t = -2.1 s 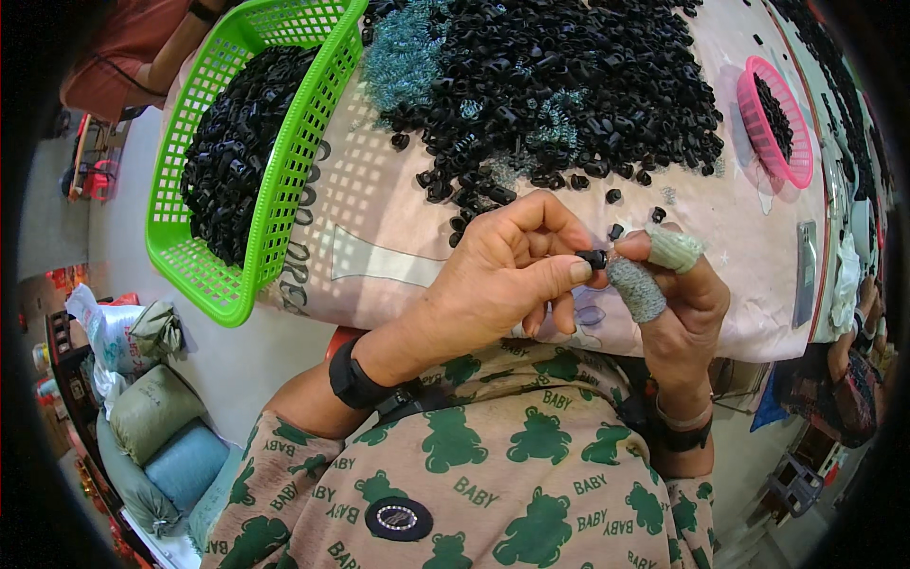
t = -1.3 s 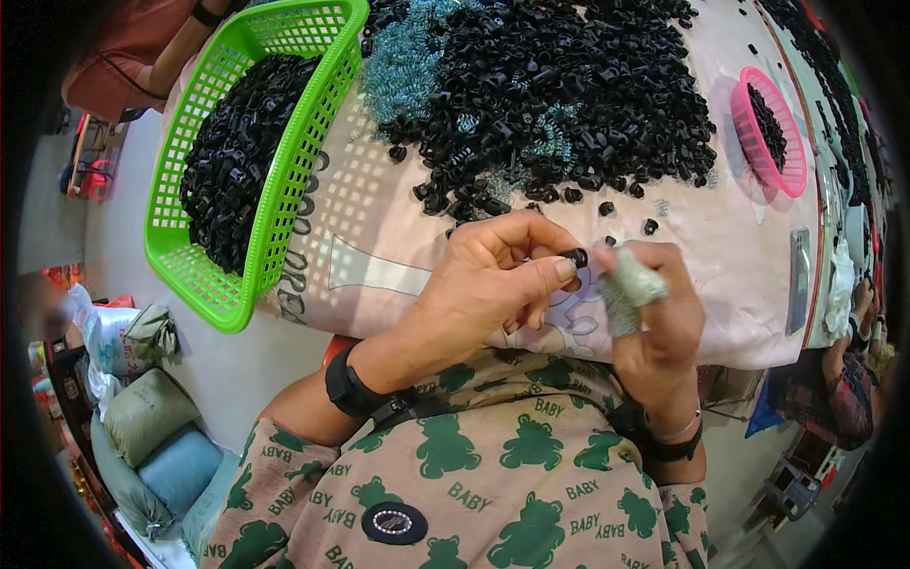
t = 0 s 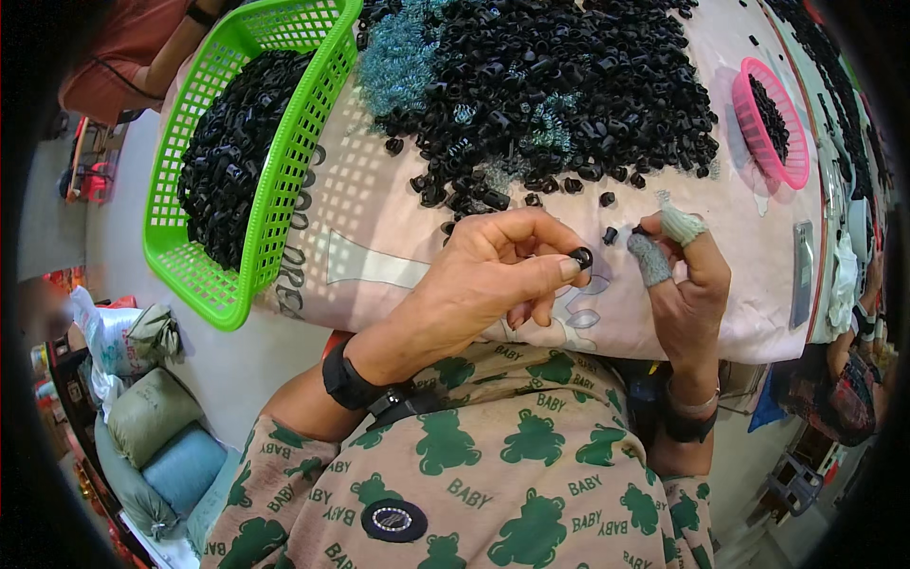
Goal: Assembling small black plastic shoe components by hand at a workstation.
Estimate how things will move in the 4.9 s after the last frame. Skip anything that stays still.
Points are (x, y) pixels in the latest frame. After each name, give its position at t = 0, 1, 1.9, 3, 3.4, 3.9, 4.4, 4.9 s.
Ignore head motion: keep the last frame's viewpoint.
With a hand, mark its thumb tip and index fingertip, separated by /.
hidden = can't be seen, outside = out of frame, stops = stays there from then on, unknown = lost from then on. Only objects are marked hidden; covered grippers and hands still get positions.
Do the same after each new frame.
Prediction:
black plastic cord-lock housing: (582, 257) (586, 266) (585, 264) (585, 267) stops
small black plastic plunger: (638, 232) (603, 247) (590, 250) (588, 260) (593, 266) (596, 265) (604, 260) (590, 262)
left hand: (573, 263)/(576, 255) (577, 274)/(580, 269) (579, 269)/(578, 268) (568, 274)/(577, 267) (582, 279)/(582, 277) (586, 280)/(584, 283) (577, 269)/(589, 266) (577, 270)/(584, 270)
right hand: (638, 251)/(646, 224) (619, 274)/(618, 241) (585, 298)/(600, 243) (570, 295)/(591, 239) (579, 285)/(598, 244) (601, 287)/(602, 248) (616, 269)/(610, 243) (607, 277)/(603, 243)

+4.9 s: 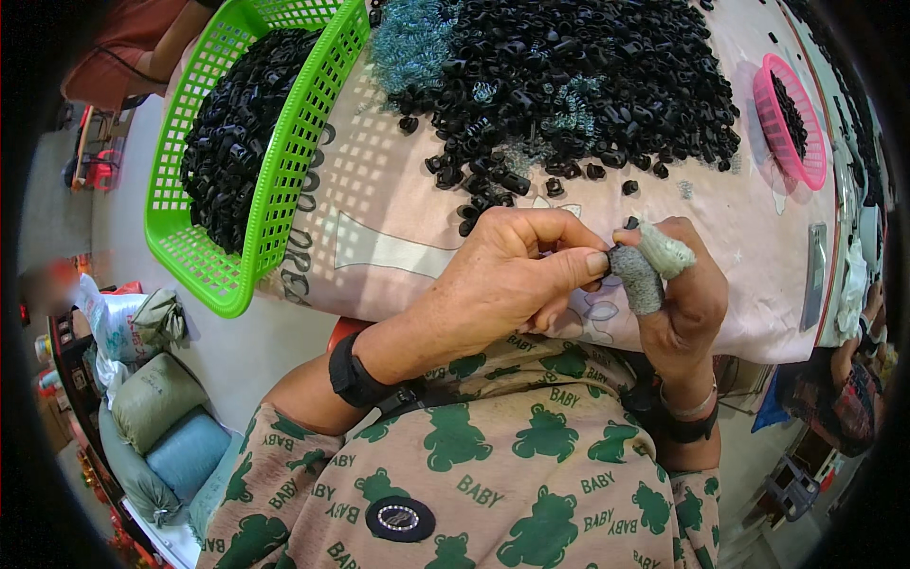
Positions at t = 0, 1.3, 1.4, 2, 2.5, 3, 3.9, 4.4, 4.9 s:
black plastic cord-lock housing: (607, 262) (599, 264) (600, 263) (597, 276) (614, 304) (608, 275) stops
small black plastic plunger: (614, 252) (603, 254) (604, 253) (601, 269) (626, 287) (611, 266) (622, 259) (622, 266) (618, 266)
left hand: (600, 260)/(605, 260) (590, 266)/(593, 263) (590, 266)/(592, 264) (585, 278)/(578, 290) (608, 278)/(621, 293) (600, 279)/(600, 269) (596, 262)/(604, 271) (606, 270)/(614, 278) (603, 263)/(610, 274)
right hand: (629, 269)/(626, 233) (601, 279)/(620, 262) (601, 279)/(622, 263) (599, 289)/(629, 287) (578, 316)/(623, 262) (578, 296)/(617, 264) (598, 278)/(626, 233) (598, 273)/(628, 238) (602, 278)/(624, 262)

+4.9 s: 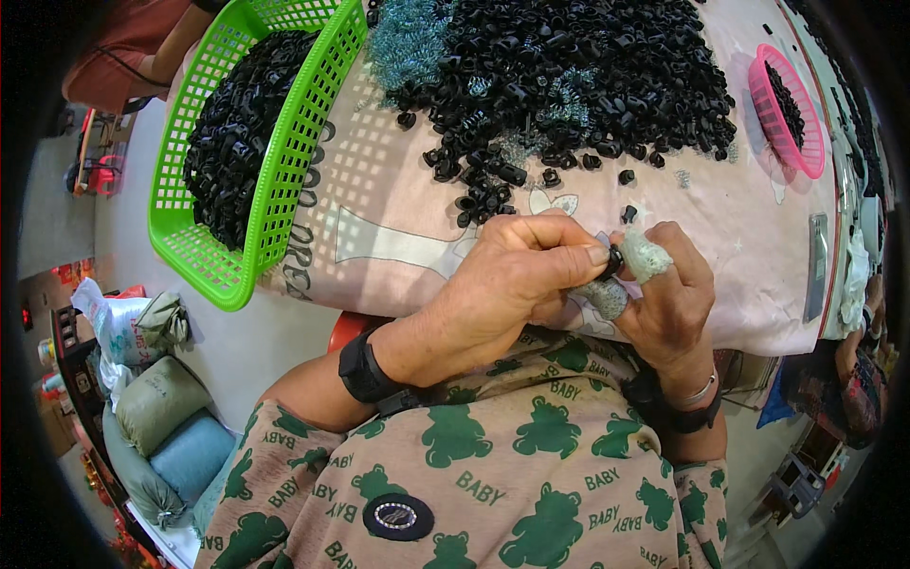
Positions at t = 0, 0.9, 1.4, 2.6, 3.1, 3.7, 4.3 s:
black plastic cord-lock housing: hidden hidden hidden (684, 183) (613, 240) (598, 226) (583, 225)
left hand: (601, 251)/(608, 262) (191, 110)/(249, 66) (571, 237)/(559, 254) (590, 224)/(591, 238) (604, 235)/(613, 226) (599, 243)/(605, 189) (572, 209)/(580, 217)
right hand: (601, 268)/(622, 251) (704, 215)/(716, 207) (671, 224)/(678, 199) (675, 210)/(686, 185) (626, 264)/(646, 222) (633, 255)/(650, 215) (705, 229)/(715, 216)

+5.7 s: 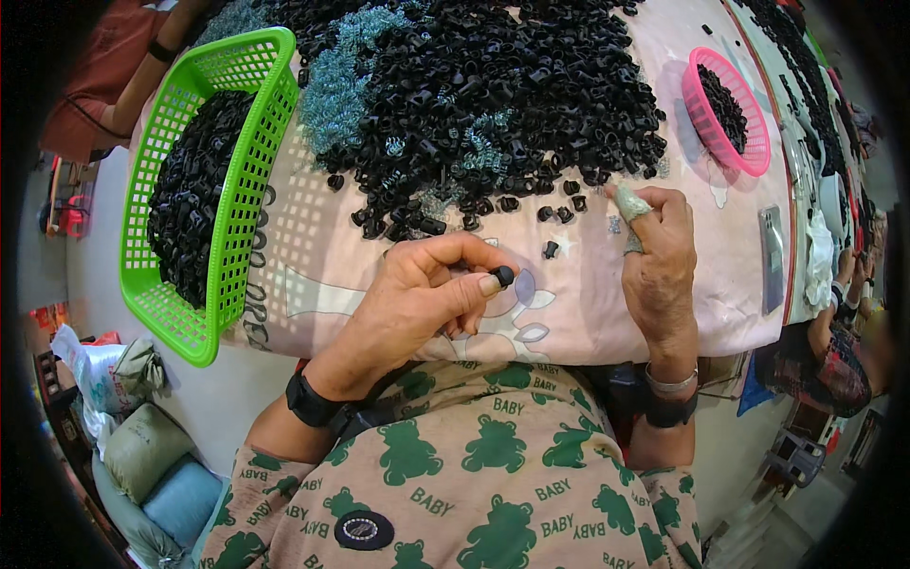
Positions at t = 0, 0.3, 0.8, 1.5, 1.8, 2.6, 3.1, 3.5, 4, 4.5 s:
black plastic cord-lock housing: (502, 276) (502, 277) (505, 272) (526, 292) (514, 286) (525, 288) (517, 280) (518, 273) (521, 279) (515, 279)
small metal coil spring: hidden (609, 281) (609, 290) hidden hidden (525, 297) hidden hidden hidden hidden
left hand: (499, 281)/(507, 274) (497, 283)/(508, 276) (500, 278)/(507, 269) (517, 304)/(526, 284) (511, 292)/(525, 272) (516, 297)/(517, 279) (511, 287)/(509, 271) (512, 282)/(505, 269) (515, 289)/(522, 276) (513, 287)/(521, 275)
right hand: (648, 237)/(626, 208) (673, 240)/(660, 210) (611, 315)/(616, 285) (589, 293)/(591, 263) (598, 277)/(598, 252) (561, 296)/(554, 271) (551, 308)/(531, 267) (556, 300)/(539, 254) (544, 303)/(538, 262) (534, 298)/(527, 268)

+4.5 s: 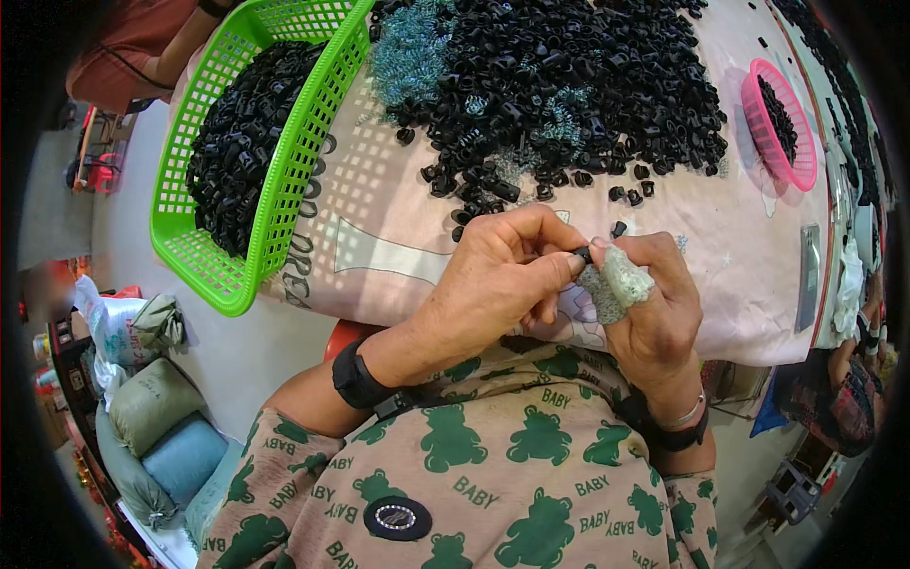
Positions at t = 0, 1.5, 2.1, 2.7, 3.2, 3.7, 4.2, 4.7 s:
black plastic cord-lock housing: (582, 256) (571, 224) (571, 227) (555, 208) (560, 213) (571, 229) (588, 248) (601, 271)
small black plastic plunger: (616, 193) (616, 193) (616, 193) (614, 195) (627, 227) (616, 233) (631, 233) (611, 249)
small black plastic plunger: (619, 229) (619, 229) (619, 234) (578, 198) stops
small metal coil spring: hidden (579, 221) (576, 224) (560, 205) (566, 208) (576, 228) (592, 246) hidden
left hand: (579, 263)/(587, 253) (552, 226)/(565, 211) (559, 231)/(565, 221) (540, 212)/(547, 201) (547, 216)/(554, 204) (561, 236)/(566, 223) (574, 251)/(581, 237) (588, 276)/(592, 265)
right hand: (596, 278)/(597, 245) (673, 244)/(682, 213) (636, 253)/(636, 230) (627, 243)/(626, 196) (651, 265)/(642, 229) (638, 260)/(631, 244) (641, 245)/(641, 215) (626, 266)/(622, 233)

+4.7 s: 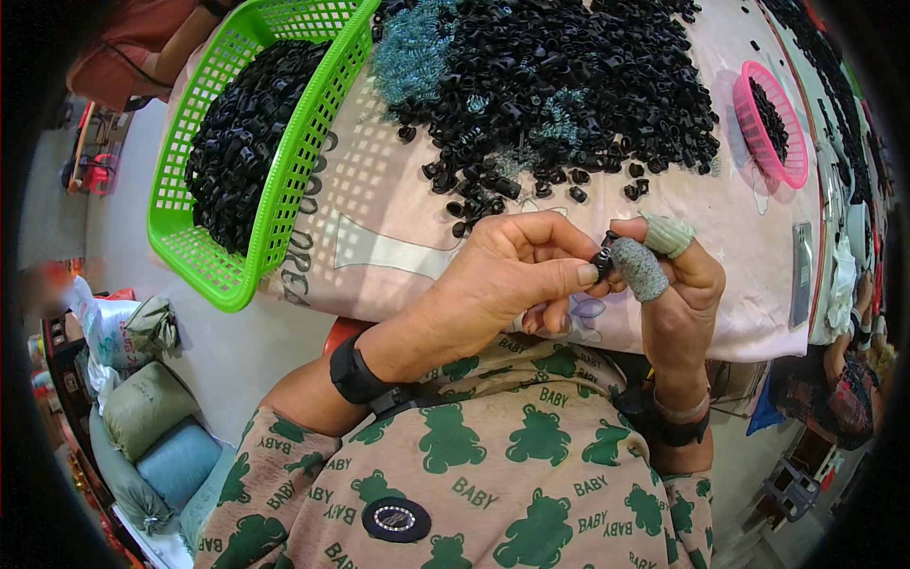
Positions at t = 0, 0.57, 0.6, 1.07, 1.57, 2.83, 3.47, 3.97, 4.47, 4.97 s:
black plastic cord-lock housing: (600, 265) (601, 262) (600, 262) (593, 260) (594, 258) (587, 283) (599, 291) (596, 299) (598, 289) (594, 284)
small black plastic plunger: (610, 242) (618, 245) (618, 245) (605, 247) (601, 243) (593, 262) (601, 275) (601, 286) (604, 277) (600, 273)
left hand: (588, 270)/(591, 259) (590, 265)/(595, 256) (590, 265)/(595, 256) (587, 261)/(591, 254) (587, 260)/(586, 253) (585, 273)/(588, 273) (592, 293)/(590, 293) (593, 294)/(585, 302) (597, 277)/(591, 295) (595, 268)/(591, 286)
right hand: (625, 258)/(621, 227) (634, 258)/(630, 227) (633, 261)/(629, 231) (616, 271)/(617, 232) (588, 282)/(609, 230) (571, 302)/(596, 242) (586, 296)/(609, 257) (580, 309)/(604, 271) (590, 300)/(607, 253) (586, 299)/(601, 248)

